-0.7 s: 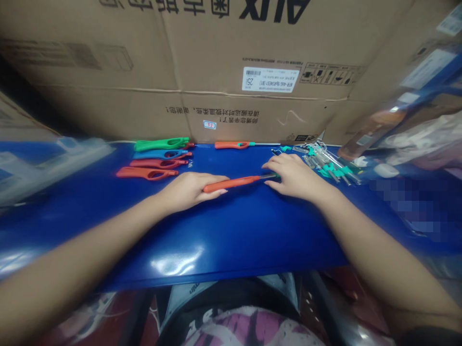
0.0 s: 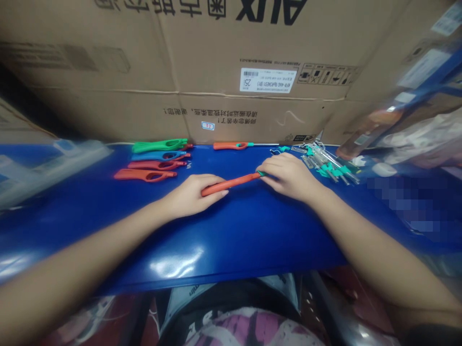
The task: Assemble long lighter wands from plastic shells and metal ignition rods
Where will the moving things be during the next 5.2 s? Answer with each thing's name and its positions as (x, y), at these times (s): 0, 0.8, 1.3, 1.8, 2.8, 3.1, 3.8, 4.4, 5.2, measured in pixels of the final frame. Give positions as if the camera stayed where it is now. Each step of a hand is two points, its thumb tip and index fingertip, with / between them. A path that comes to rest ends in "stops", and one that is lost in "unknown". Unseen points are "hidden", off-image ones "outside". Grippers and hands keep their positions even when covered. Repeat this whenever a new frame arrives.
orange lighter wand with metal rod: (232, 183) (230, 187) (231, 186) (234, 181) (238, 188) stops
left hand: (228, 194)/(226, 193) (229, 188)/(230, 202) (231, 197)/(225, 202) (227, 190)/(225, 178) (226, 195)/(227, 186) stops
right hand: (260, 175)/(256, 176) (260, 184)/(255, 186) (261, 179)/(254, 178) (261, 179)/(257, 177) (262, 188)/(268, 189) (266, 173)/(280, 178) (297, 168)/(301, 170) (317, 158)/(315, 156) (342, 154)/(340, 150)

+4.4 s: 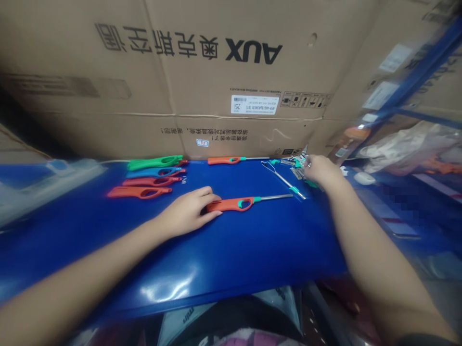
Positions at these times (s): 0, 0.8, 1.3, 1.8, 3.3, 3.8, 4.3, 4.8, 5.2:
orange lighter wand with metal rod: (234, 204) (235, 204) (234, 204) (235, 204) (235, 209) (234, 209) (235, 209) (243, 209) (244, 209)
black and yellow screwdriver: hidden hidden hidden (317, 149) (212, 184) (207, 183) (210, 178) (255, 167) (257, 178)
left hand: (221, 211)/(222, 204) (222, 210)/(223, 202) (223, 211)/(224, 202) (224, 212)/(225, 203) (223, 218)/(227, 209) (223, 218)/(229, 209) (223, 218)/(227, 210) (232, 225)/(234, 206) (231, 205)/(231, 193)
right hand: (304, 170)/(303, 168) (326, 166)/(324, 162) (321, 174)/(330, 170) (315, 151)/(312, 154) (214, 181)/(214, 186) (210, 181)/(209, 186) (212, 177)/(215, 181) (258, 155)/(257, 164) (259, 160)/(260, 171)

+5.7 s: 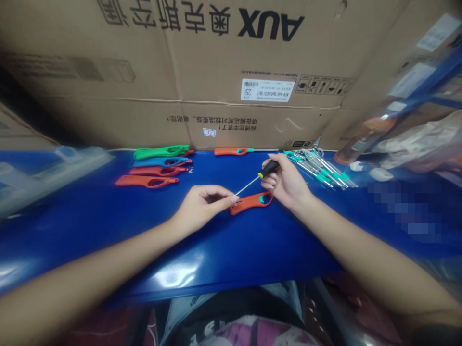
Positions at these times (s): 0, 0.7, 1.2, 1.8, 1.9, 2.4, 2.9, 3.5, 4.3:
black and yellow screwdriver: (264, 172) (264, 174) (265, 174) (265, 175) (265, 176) (264, 188) (250, 191) (258, 176) (254, 180)
left hand: (238, 200)/(236, 201) (240, 205)/(236, 207) (241, 208)/(237, 210) (241, 209)/(239, 211) (242, 210)/(240, 211) (241, 224)/(240, 226) (240, 225)/(239, 228) (234, 217)/(243, 196) (237, 217)/(244, 206)
right hand: (267, 154)/(268, 165) (266, 156)/(268, 167) (266, 154)/(267, 167) (266, 155)/(268, 167) (267, 156)/(269, 168) (254, 183)/(251, 169) (245, 208)/(239, 173) (252, 186)/(261, 149) (247, 191)/(252, 156)

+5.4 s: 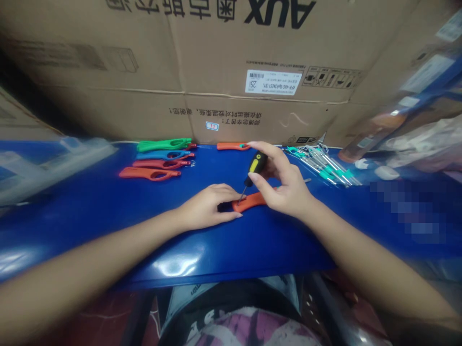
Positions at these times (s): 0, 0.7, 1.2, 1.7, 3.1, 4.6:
black and yellow screwdriver: (253, 173) (253, 178) (262, 183) (256, 181) stops
left hand: (241, 217)/(248, 202) (242, 219)/(250, 204) (242, 220)/(237, 204) (242, 220)/(234, 208) stops
right hand: (251, 179)/(250, 144) (258, 179)/(250, 147) (253, 187)/(255, 157) (255, 181)/(244, 161) (254, 178)/(240, 156) (255, 179)/(237, 155)

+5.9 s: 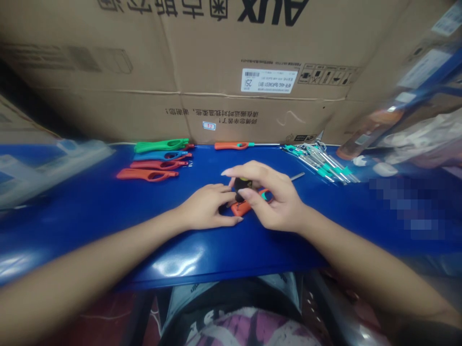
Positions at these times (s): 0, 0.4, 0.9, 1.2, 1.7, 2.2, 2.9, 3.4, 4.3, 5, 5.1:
orange lighter wand with metal rod: (247, 205) (249, 203) (249, 203) (250, 201) (246, 205) (245, 205) (245, 205) (247, 203) (247, 195) (235, 144) (236, 143)
black and yellow screwdriver: (242, 187) (246, 182) (255, 184) (248, 180) (246, 185) (244, 186) (245, 185) (247, 179) (311, 132) hidden hidden
left hand: (242, 219)/(235, 211) (242, 219)/(234, 211) (242, 220)/(236, 210) (243, 220)/(235, 210) (242, 219)/(235, 209) (240, 217)/(237, 209) (239, 215)/(233, 211) (239, 216)/(230, 211) (235, 207)/(229, 191) (225, 147)/(223, 147) (225, 144)/(223, 145)
right hand: (245, 191)/(226, 176) (242, 184)/(232, 170) (244, 182)/(240, 170) (247, 177)/(237, 164) (242, 192)/(231, 175) (240, 194)/(231, 181) (238, 191)/(232, 181) (245, 185)/(236, 169) (295, 128)/(313, 132) (339, 162)/(335, 154) (340, 164)/(336, 157)

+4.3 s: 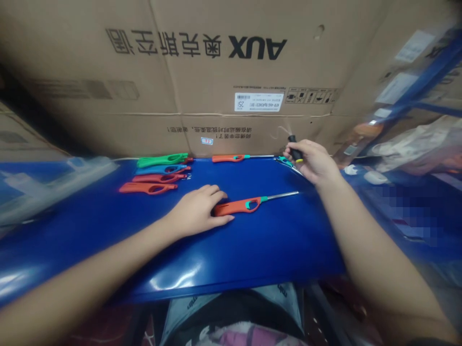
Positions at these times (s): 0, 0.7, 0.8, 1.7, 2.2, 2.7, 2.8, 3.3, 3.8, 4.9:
orange lighter wand with metal rod: (241, 206) (231, 157) (231, 155) (235, 158) (235, 164) (229, 164) stops
black and yellow screwdriver: (294, 148) hidden hidden hidden (347, 179) stops
orange plastic shell half: (148, 187) (148, 187) (148, 187) (148, 187) (148, 187) (148, 187) (148, 187) (128, 203) (199, 212) (221, 196)
orange plastic shell half: (148, 190) (148, 190) (148, 190) (148, 190) (148, 190) (148, 190) (148, 190) (127, 207) (198, 219) (227, 219)
left hand: (230, 217)/(224, 202) (221, 160)/(219, 160) (222, 157)/(220, 158) (228, 164)/(233, 157) (232, 175)/(235, 169) (227, 190)/(228, 186) (204, 187)/(203, 189) (181, 190)/(183, 194) (201, 226)/(200, 210) (221, 204)/(222, 195)
right hand: (283, 143)/(299, 146) (331, 171)/(326, 164) (331, 173)/(327, 167) (329, 172)/(330, 169) (289, 160)/(286, 162) (268, 173)/(266, 177) (258, 183)/(257, 187) (250, 194)/(255, 196) (245, 200)/(248, 199) (247, 206)/(261, 210)

